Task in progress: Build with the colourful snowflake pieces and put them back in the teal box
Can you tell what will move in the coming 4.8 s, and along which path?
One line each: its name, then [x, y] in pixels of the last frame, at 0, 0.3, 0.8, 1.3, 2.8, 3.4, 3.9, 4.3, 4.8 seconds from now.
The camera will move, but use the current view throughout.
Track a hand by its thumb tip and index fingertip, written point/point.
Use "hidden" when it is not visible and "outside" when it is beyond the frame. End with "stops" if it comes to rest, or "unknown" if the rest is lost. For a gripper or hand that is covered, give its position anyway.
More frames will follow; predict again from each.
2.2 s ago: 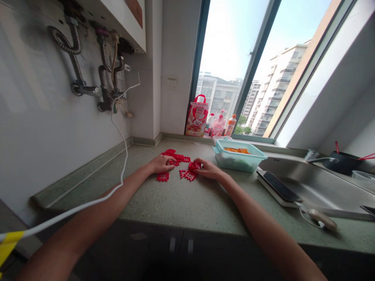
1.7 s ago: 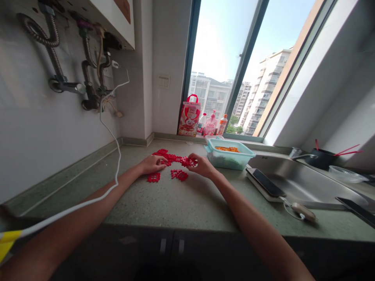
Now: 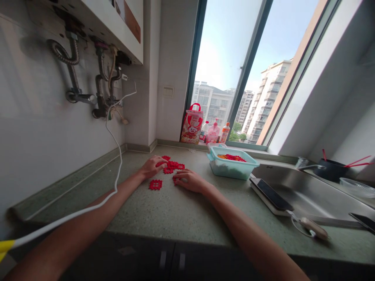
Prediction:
red snowflake piece: [176, 177] [191, 175] [195, 171] [188, 164] [183, 175] hidden hidden hidden hidden
red snowflake piece: hidden hidden hidden hidden hidden hidden [178, 175] [185, 177] [188, 172]
left hand: [166, 166]/[168, 164] [172, 179]/[174, 163] [180, 173]/[179, 163] [181, 186]/[182, 172] [178, 185]/[178, 166] [178, 185]/[178, 167] [181, 190]/[184, 168] [181, 182]/[182, 169] [181, 179]/[181, 168]
right hand: [177, 182]/[173, 179] [188, 177]/[188, 176] [198, 173]/[194, 170] [189, 169]/[186, 165] [181, 178]/[180, 175] [219, 154]/[224, 151] [178, 183]/[174, 180] [182, 184]/[179, 180] [185, 175]/[183, 168]

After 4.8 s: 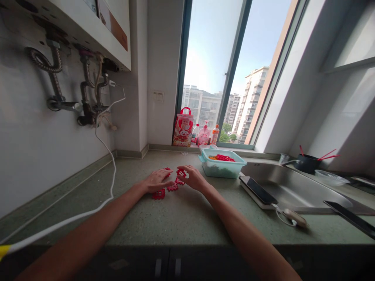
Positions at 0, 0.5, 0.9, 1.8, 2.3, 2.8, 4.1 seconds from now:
red snowflake piece: [181, 176] [182, 180] [215, 152] hidden hidden hidden hidden
red snowflake piece: [172, 187] [172, 187] [172, 187] [172, 187] [172, 186] [178, 181] [200, 152]
left hand: [174, 184]/[174, 172] [174, 183]/[174, 173] [173, 182]/[174, 172] [165, 177]/[164, 174] [156, 182]/[154, 177] [159, 180]/[157, 174] [170, 175]/[173, 170]
right hand: [178, 179]/[176, 172] [180, 184]/[177, 180] [212, 154]/[213, 148] [180, 182]/[178, 181] [174, 189]/[172, 184] [178, 185]/[175, 178] [201, 156]/[198, 153]

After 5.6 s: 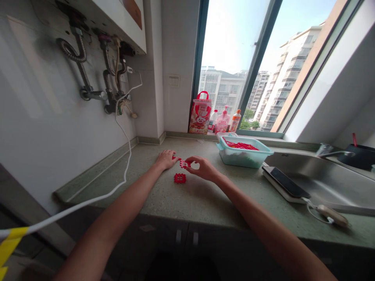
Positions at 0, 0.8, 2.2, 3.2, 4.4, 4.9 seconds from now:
teal plastic box: [243, 153] [243, 153] [241, 150] [184, 153] hidden [190, 170]
white box lid with teal handle: hidden hidden hidden [233, 140] [227, 151] [194, 153]
red snowflake piece: [180, 179] [254, 135] hidden hidden hidden hidden
pile of colourful snowflake pieces: hidden hidden [236, 143] [179, 145] hidden [177, 159]
left hand: [178, 158]/[175, 155] [177, 153]/[174, 156] [181, 152]/[182, 155] [163, 140]/[166, 142] unknown
right hand: [187, 169]/[185, 165] [250, 141]/[253, 136] [250, 146]/[246, 147] [214, 150]/[215, 141] [230, 154]/[228, 149] [211, 152]/[210, 158]

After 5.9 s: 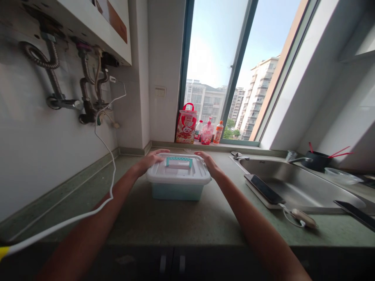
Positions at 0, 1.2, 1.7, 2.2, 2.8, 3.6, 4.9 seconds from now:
teal plastic box: [178, 184] [184, 187] [199, 166] [221, 160] [226, 161] [226, 161] [164, 171]
white box lid with teal handle: [179, 168] [186, 169] [201, 154] [222, 151] [227, 151] [227, 151] [165, 157]
left hand: [164, 161]/[170, 153] [157, 154]/[164, 155] [153, 153]/[162, 157] [155, 154]/[164, 159] [170, 167]/[171, 165] [176, 179]/[171, 165] [143, 149]/[149, 147]
right hand: [200, 152]/[194, 155] [193, 165]/[191, 165] [213, 148]/[211, 153] [210, 158]/[212, 152] [189, 174]/[190, 166] [185, 176]/[189, 167] [181, 173]/[181, 165]

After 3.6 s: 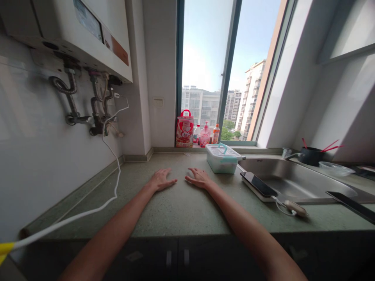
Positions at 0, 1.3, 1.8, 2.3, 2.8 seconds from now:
teal plastic box: [223, 161] [165, 173] [168, 173] [175, 178] [173, 180]
white box lid with teal handle: [223, 151] [166, 160] [168, 161] [174, 165] [175, 156]
left hand: [177, 180]/[172, 168] [146, 155]/[151, 153] [145, 160]/[148, 158] [152, 163]/[153, 165] [152, 165]/[150, 166]
right hand: [186, 177]/[189, 169] [181, 174]/[180, 166] [188, 174]/[192, 166] [189, 163]/[186, 164] [191, 158]/[187, 152]

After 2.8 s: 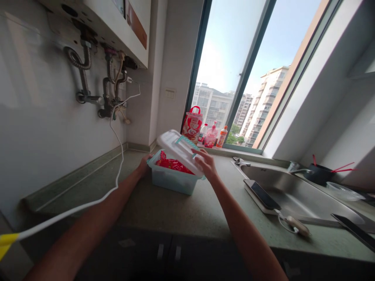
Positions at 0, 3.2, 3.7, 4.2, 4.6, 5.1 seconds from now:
teal plastic box: [175, 175] [160, 153] [154, 149] [170, 149] [197, 158] [227, 167]
white box lid with teal handle: [181, 151] [216, 147] stops
pile of colourful snowflake pieces: [174, 165] [139, 145] [141, 155] [143, 163] [156, 157] [156, 157]
right hand: [198, 156]/[194, 149] [147, 149]/[149, 147] [130, 148]/[135, 144] [149, 148]/[151, 147] [198, 147]/[200, 147] [244, 165]/[247, 169]

